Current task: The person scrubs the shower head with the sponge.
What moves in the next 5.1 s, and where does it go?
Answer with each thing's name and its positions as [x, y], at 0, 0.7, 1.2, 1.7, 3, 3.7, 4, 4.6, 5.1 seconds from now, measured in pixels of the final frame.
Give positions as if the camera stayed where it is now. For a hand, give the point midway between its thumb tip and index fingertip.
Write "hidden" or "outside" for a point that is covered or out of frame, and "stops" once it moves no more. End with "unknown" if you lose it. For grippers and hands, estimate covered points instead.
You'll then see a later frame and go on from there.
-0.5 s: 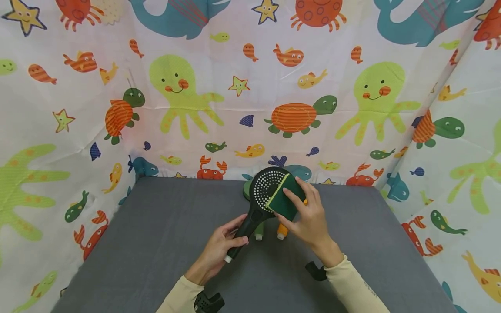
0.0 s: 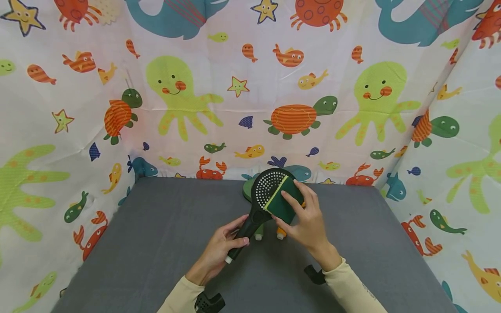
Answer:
black shower head: [259, 211] [258, 213] [259, 218] [259, 217] [263, 221] [261, 217] [261, 211] [258, 210] [257, 207]
green and yellow sponge: [283, 199] [281, 197] [281, 200] [277, 201] [276, 194] [270, 201] [267, 207] [280, 200] [270, 209]
right hand: [280, 204] [278, 201] [277, 204] [273, 205] [272, 197] [266, 206] [263, 211] [275, 205] [266, 214]

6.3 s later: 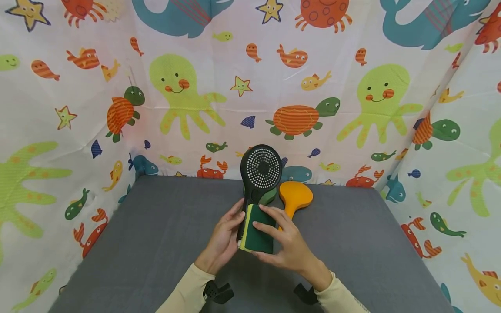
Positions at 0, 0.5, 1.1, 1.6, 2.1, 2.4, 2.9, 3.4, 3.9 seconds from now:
green and yellow sponge: [258, 230] [260, 218] [259, 232] [263, 221] [259, 235] [264, 223] [258, 229] [264, 214] [261, 225]
right hand: [255, 236] [257, 225] [256, 239] [260, 228] [256, 242] [260, 230] [255, 236] [260, 222] [257, 233]

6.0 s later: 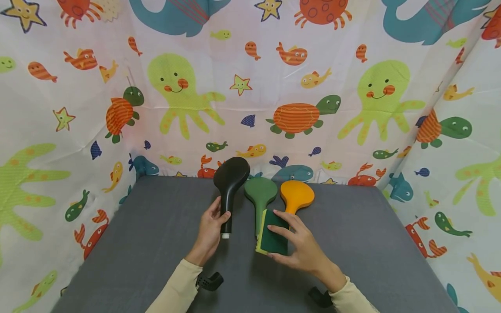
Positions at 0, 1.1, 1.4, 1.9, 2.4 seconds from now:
black shower head: [228, 193] [224, 204] stops
green and yellow sponge: [272, 233] [306, 220] [311, 219] [322, 218] [325, 222]
right hand: [269, 240] [303, 225] [309, 221] [319, 214] [322, 215]

